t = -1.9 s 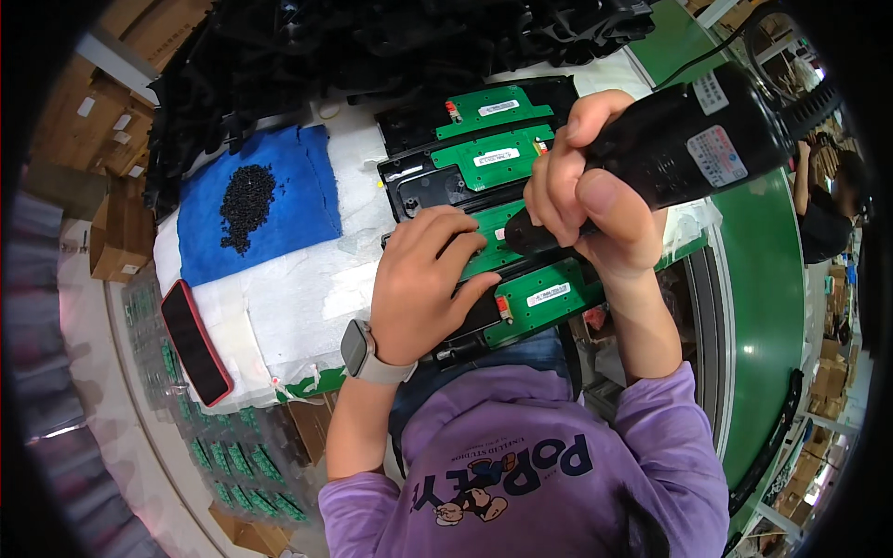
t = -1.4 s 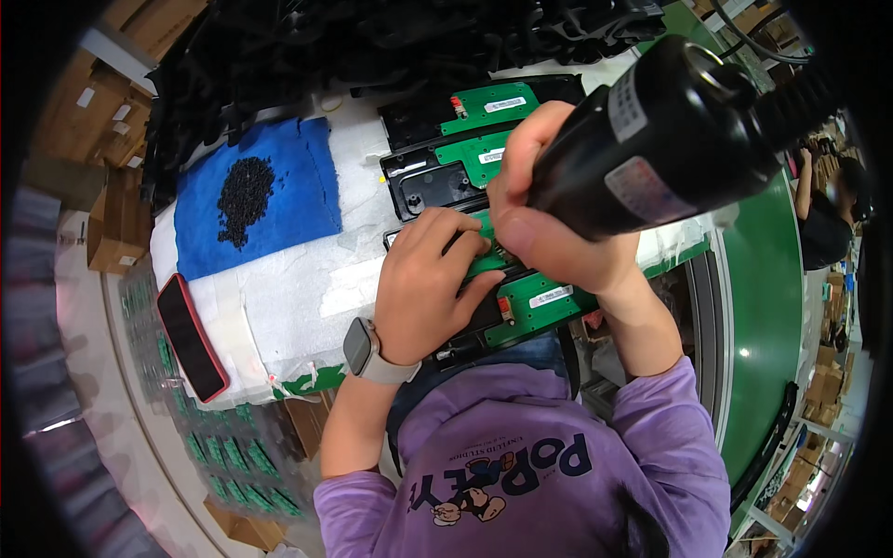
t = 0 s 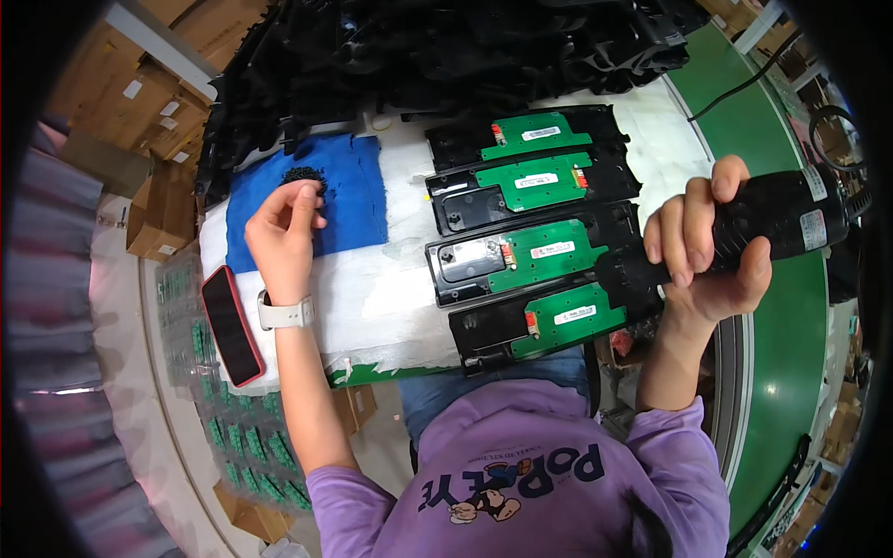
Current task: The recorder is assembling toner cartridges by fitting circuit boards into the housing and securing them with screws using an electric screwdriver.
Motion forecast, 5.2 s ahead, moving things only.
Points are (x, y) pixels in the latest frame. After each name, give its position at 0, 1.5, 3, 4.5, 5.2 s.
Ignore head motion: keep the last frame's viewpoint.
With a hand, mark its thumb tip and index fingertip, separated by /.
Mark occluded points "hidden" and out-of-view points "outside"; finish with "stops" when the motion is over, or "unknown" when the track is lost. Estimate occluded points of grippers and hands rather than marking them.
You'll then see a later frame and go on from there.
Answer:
black electric screwdriver: (739, 230) (685, 193) (698, 236) (677, 228) (666, 227)
left hand: (306, 188)/(320, 192) (488, 248)/(502, 241) (481, 237)/(494, 240) (493, 257)/(504, 254) (496, 278)/(502, 265)
right hand: (773, 255)/(721, 182) (752, 204)/(673, 109) (738, 254)/(681, 176) (778, 243)/(728, 170) (757, 232)/(690, 159)

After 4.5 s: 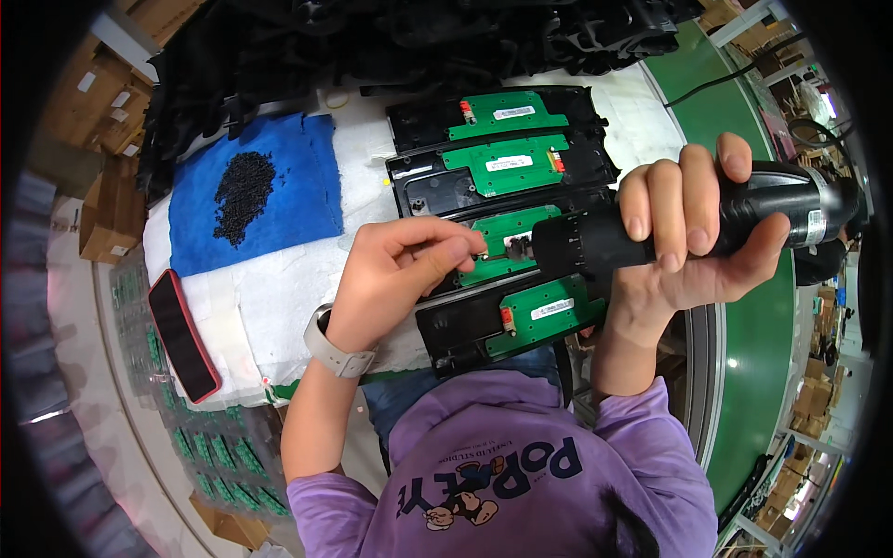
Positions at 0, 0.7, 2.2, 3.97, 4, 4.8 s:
black electric screwdriver: (684, 223) (675, 222) (612, 254) (716, 237) (729, 243) (713, 294)
left hand: (464, 247)/(475, 243) (467, 270)/(473, 256) (421, 208)/(427, 200) (438, 222)/(443, 227) (436, 222)/(441, 227) (451, 228)/(462, 226)
right hand: (785, 246)/(745, 168) (767, 234)/(710, 153) (471, 349)/(485, 244) (772, 245)/(722, 158) (769, 268)/(717, 167) (663, 310)/(671, 247)

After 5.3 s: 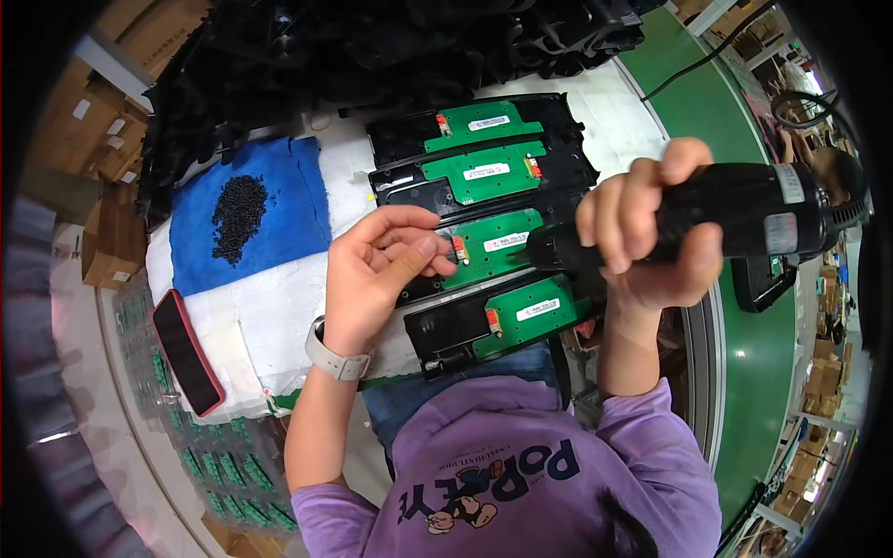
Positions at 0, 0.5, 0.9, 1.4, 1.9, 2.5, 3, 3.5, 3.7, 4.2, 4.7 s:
black electric screwdriver: (691, 220) (638, 211) (670, 206) (656, 212) (654, 220) (696, 185) (678, 187) (655, 196) (647, 197) (650, 199) (638, 199)
left hand: (431, 240)/(434, 221) (453, 282)/(460, 266) (444, 249)/(445, 210) (476, 284)/(477, 267) (457, 275)/(462, 261) (387, 223)/(394, 211) (398, 232)/(401, 223) (439, 253)/(439, 255) (444, 255)/(447, 257) (454, 271)/(447, 263) (454, 269)/(440, 267)
right hand: (717, 248)/(669, 155) (730, 190)/(672, 127) (737, 188)/(693, 131) (741, 198)/(687, 132) (750, 206)/(697, 125) (656, 190)/(638, 143) (574, 210)/(594, 184) (737, 159)/(697, 106) (730, 159)/(687, 107) (725, 170)/(675, 116) (688, 156)/(653, 128)

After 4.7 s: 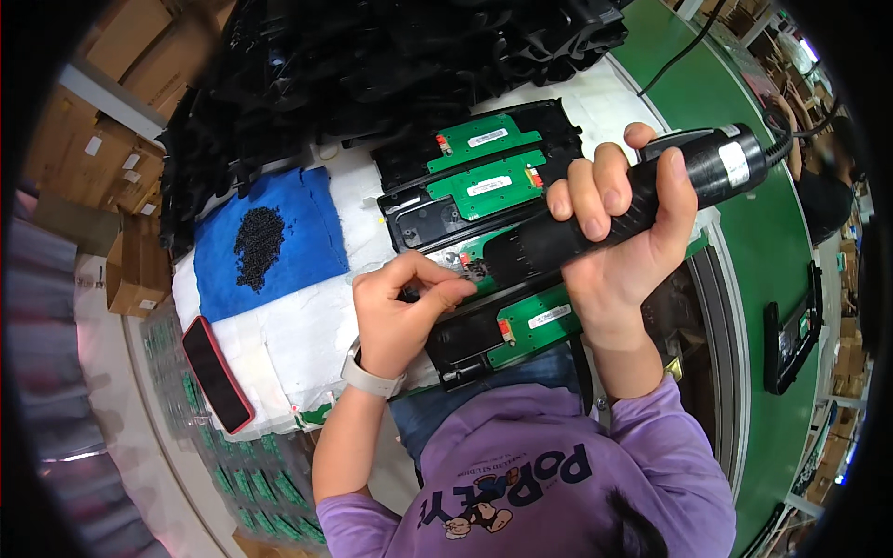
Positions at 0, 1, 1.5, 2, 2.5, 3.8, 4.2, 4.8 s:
black electric screwdriver: (628, 204) (723, 193) (705, 187) (804, 225) (674, 149) (678, 175) stops
black housing with circuit board and button panel: (477, 258) (477, 258) (477, 258) (509, 209) (496, 203) (477, 171) stops
black housing with green circuit board: (519, 325) (519, 325) (519, 325) (519, 325) (519, 325) (523, 310) (510, 283) (512, 236)
black housing with green circuit board: (473, 139) (473, 139) (473, 139) (473, 139) (473, 139) (465, 147) (522, 121) (645, 134)
left hand: (467, 283)/(454, 283) (485, 305)/(479, 265) (483, 299)/(482, 264) (465, 222)/(453, 211) (484, 236)/(473, 179) (521, 360)/(554, 318) (511, 336)/(538, 292) (515, 277)/(541, 231)
right hand: (677, 152)/(639, 129) (665, 214)/(660, 170) (615, 218)/(626, 195) (832, 260)/(817, 201) (666, 175)/(684, 150) (508, 146)/(509, 111) (552, 116)/(565, 104) (685, 163)/(690, 135)

